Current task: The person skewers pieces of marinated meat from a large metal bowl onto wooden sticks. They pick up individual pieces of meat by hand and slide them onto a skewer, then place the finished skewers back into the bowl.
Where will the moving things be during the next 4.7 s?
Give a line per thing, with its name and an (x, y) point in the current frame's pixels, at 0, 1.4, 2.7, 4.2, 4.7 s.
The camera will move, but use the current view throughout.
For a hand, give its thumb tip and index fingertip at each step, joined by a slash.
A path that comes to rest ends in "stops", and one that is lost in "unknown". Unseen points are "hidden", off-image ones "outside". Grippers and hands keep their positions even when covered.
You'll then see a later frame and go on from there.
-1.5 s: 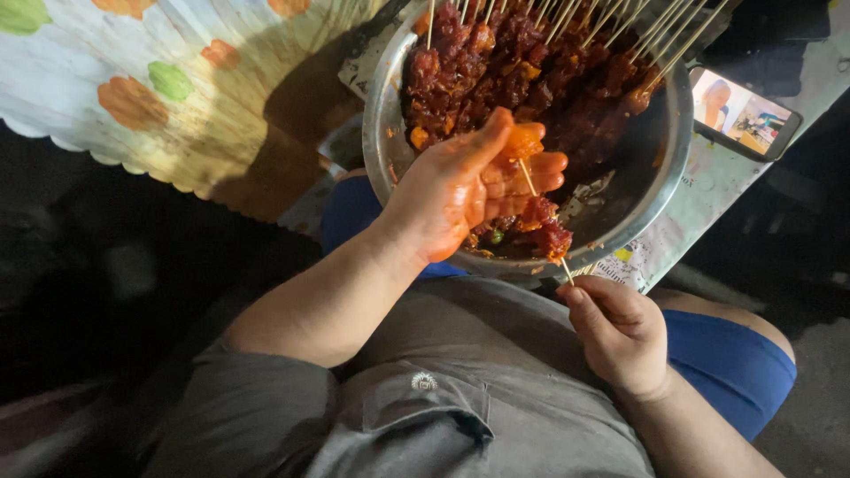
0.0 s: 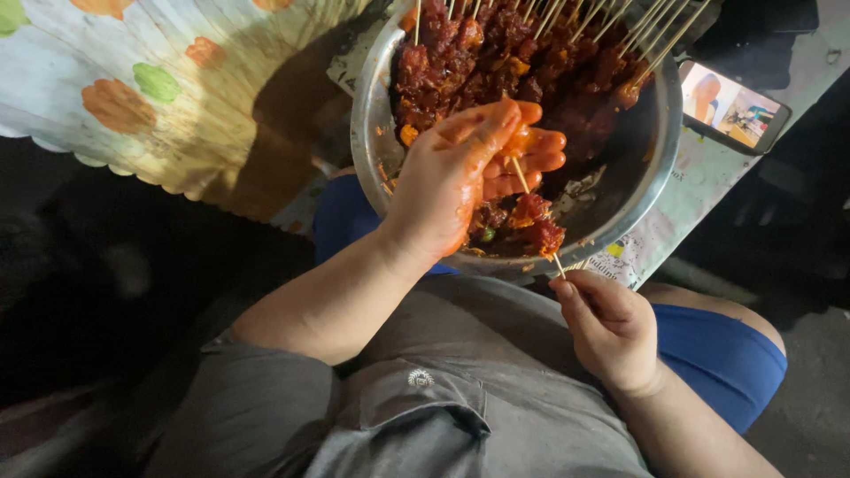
orange fatty meat piece: (518, 138) (522, 150) (529, 162) stops
left hand: (497, 113)/(531, 113) (493, 125)/(524, 134) (517, 134)/(546, 154) (497, 139)/(526, 155) (506, 138)/(531, 152)
right hand: (562, 291)/(556, 280) (562, 297)/(543, 293) (571, 283)/(549, 291) (570, 283)/(555, 292) (567, 273)/(555, 283)

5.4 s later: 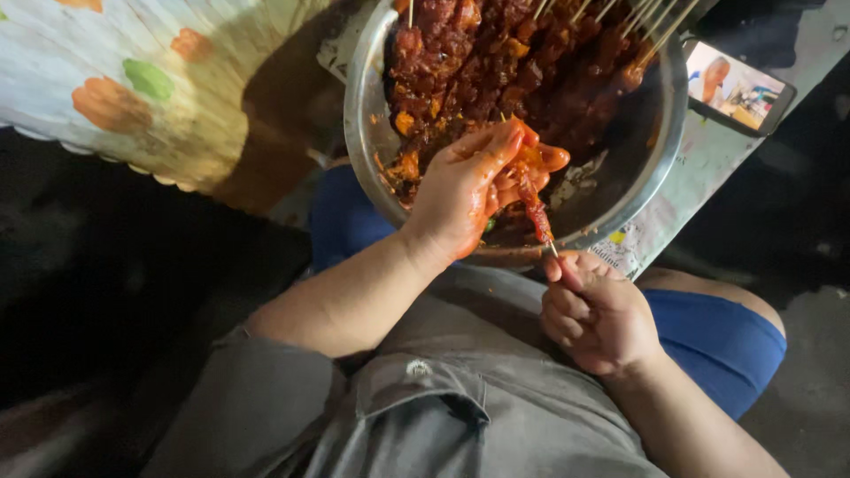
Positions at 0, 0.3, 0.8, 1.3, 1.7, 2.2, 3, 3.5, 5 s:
wooden skewer with meat: (534, 207) (532, 207) (528, 205) (542, 197) (547, 185) (545, 191) (556, 186) (577, 185) (559, 198)
orange fatty meat piece: (527, 155) (522, 152) (527, 162) (543, 158) (541, 150) (541, 157) (556, 184) (577, 181) (562, 197)
left hand: (505, 132)/(529, 139) (495, 125)/(523, 133) (504, 137)/(523, 150) (514, 149)/(540, 133) (559, 190)/(570, 185) (541, 167)/(551, 147) (502, 134)/(513, 115) (461, 166)/(466, 158) (471, 112)/(497, 130)
right hand: (576, 262)/(560, 278) (557, 279)/(547, 273) (546, 276)/(550, 267) (560, 273)/(558, 261) (560, 262)/(555, 255) (561, 265)/(558, 259) (565, 260)/(561, 258) (591, 265)/(577, 258) (582, 278)/(570, 270)

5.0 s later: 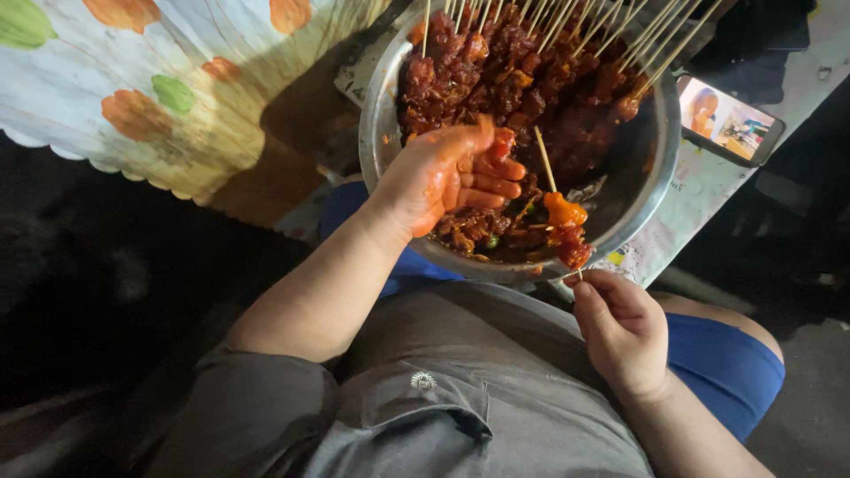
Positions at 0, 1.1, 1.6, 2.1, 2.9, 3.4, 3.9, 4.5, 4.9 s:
wooden skewer with meat: (562, 212) (538, 221) (544, 224) (559, 219) (583, 204) (580, 207) (541, 217) (544, 221) (549, 223)
orange fatty meat piece: (564, 211) (542, 226) (547, 228) (561, 219) (585, 207) (582, 209) (546, 224) (550, 230) (554, 229)
red marinated meat piece: (501, 143) (498, 143) (517, 157) (542, 185) (571, 173) (567, 173) (525, 195) (530, 204) (531, 206)
red marinated meat piece: hidden hidden hidden hidden hidden (511, 150) (501, 137) (515, 160) (521, 166)
left hand: (480, 128)/(504, 146) (490, 132)/(504, 131) (511, 158)/(530, 151) (520, 177)/(541, 158) (492, 221)/(497, 221) (516, 161)/(524, 140) (486, 113)/(503, 109) (513, 150)/(526, 150) (507, 150)/(528, 150)
right hand: (582, 289)/(570, 282) (568, 299)/(560, 286) (564, 300)/(557, 291) (576, 296)/(568, 286) (597, 286)/(587, 279) (594, 286)/(585, 280) (571, 294)/(563, 285) stops

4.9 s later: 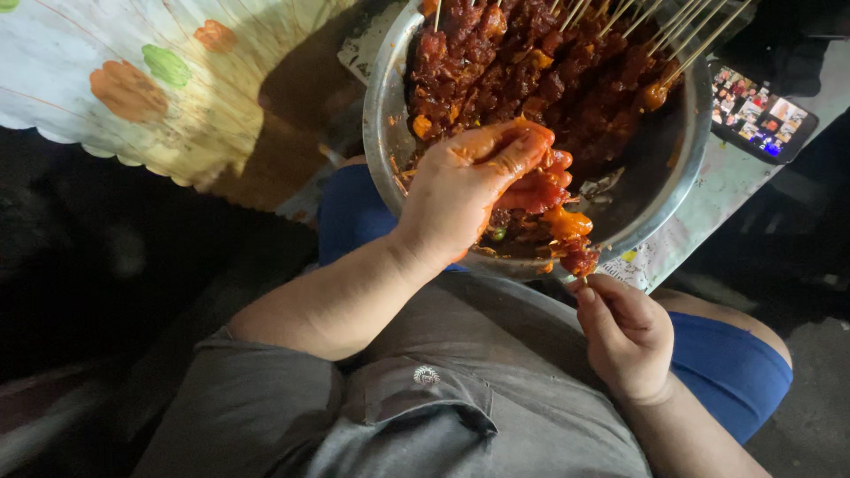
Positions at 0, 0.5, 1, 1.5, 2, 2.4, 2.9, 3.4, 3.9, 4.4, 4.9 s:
wooden skewer with meat: (563, 216) (561, 217) (568, 200) (572, 195) (664, 150) (649, 143) (665, 120) stops
wooden skewer: hidden hidden hidden hidden hidden hidden hidden hidden hidden (797, 189) outside
orange fatty meat piece: (568, 223) (566, 223) (572, 201) (573, 202) (667, 155) (638, 146) (650, 131) stops
red marinated meat piece: (545, 198) (544, 195) (551, 170) (557, 164) (656, 108) (607, 164) hidden hidden hidden hidden hidden
red marinated meat piece: (542, 157) (542, 148) (546, 135) (551, 127) (654, 62) (577, 176) hidden hidden hidden hidden hidden
left hand: (528, 138)/(550, 139) (538, 152)/(557, 135) (582, 222)/(591, 204) (589, 247)/(598, 195) (527, 181)/(512, 125) (488, 189)/(488, 174) (507, 193)/(503, 166) (511, 192)/(499, 173) (511, 190)/(499, 170) (510, 171)/(497, 100) (481, 222)/(502, 187)
right hand: (584, 297)/(577, 286) (582, 300)/(573, 290) (584, 284)/(573, 279) (577, 279)/(572, 274) (677, 257)/(673, 252) (839, 100)/(816, 104) (753, 166)/(757, 178) (636, 221)/(642, 226) (651, 198)/(642, 216) (763, 231)/(772, 213) (805, 332)/(782, 316)

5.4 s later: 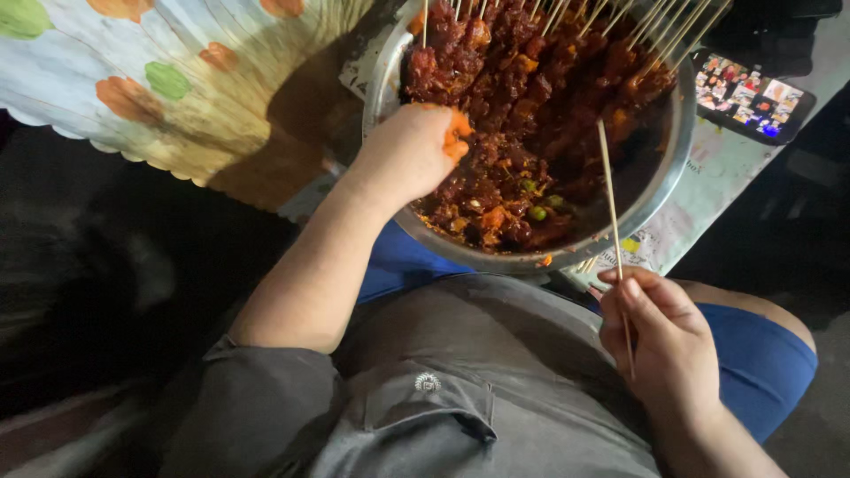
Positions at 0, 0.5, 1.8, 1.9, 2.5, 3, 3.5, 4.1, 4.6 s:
wooden skewer: (615, 239) (591, 228) (554, 229) (547, 228) (601, 244) (561, 242) (561, 240) (565, 238) (570, 237)
red marinated meat chunk: hidden hidden (467, 186) (468, 185) (519, 163) (512, 145) (519, 144) (526, 162) (542, 169)
left hand: (461, 149)/(459, 134) (479, 194)/(474, 196) (487, 173)/(486, 165) (478, 174)/(480, 170) (528, 139)/(534, 132) (502, 123)/(513, 115) (520, 139)/(531, 129) (514, 133)/(528, 133) (529, 146)/(541, 153)
right hand: (634, 283)/(610, 277) (611, 280)/(599, 279) (574, 274)/(568, 270) (565, 275)/(562, 269) (611, 293)/(603, 284) (574, 287)/(568, 283) (578, 287)/(572, 282) (588, 289)/(572, 291) (586, 287)/(577, 282)

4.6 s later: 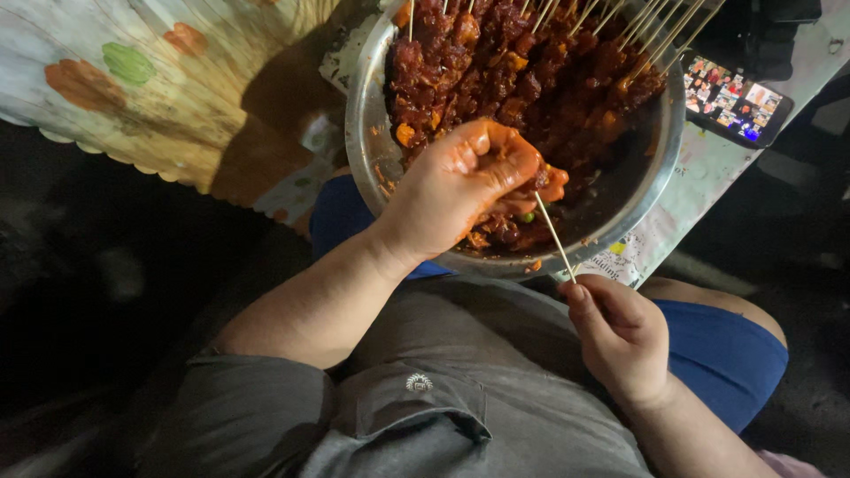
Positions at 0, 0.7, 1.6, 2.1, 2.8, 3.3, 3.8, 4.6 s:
wooden skewer: (558, 243) (554, 248) (557, 238) (553, 228) (570, 229) (566, 226) (563, 227) (536, 233)
red marinated meat chunk: (534, 178) (527, 190) (547, 209) (542, 186) (557, 186) (553, 187) (550, 189) (521, 204)
left hand: (521, 154)/(533, 161) (526, 166)/(531, 165) (548, 194)/(564, 184) (531, 174)/(542, 149) (409, 162)/(412, 166) (417, 187)/(422, 187) (482, 143)/(487, 126) (479, 113)/(492, 106)
right hand: (574, 294)/(565, 289) (572, 300)/(562, 295) (568, 288)/(557, 283) (571, 283)/(563, 275) (585, 285)/(576, 276) (583, 285)/(574, 276) (581, 285)/(572, 279) (560, 291)/(556, 284)

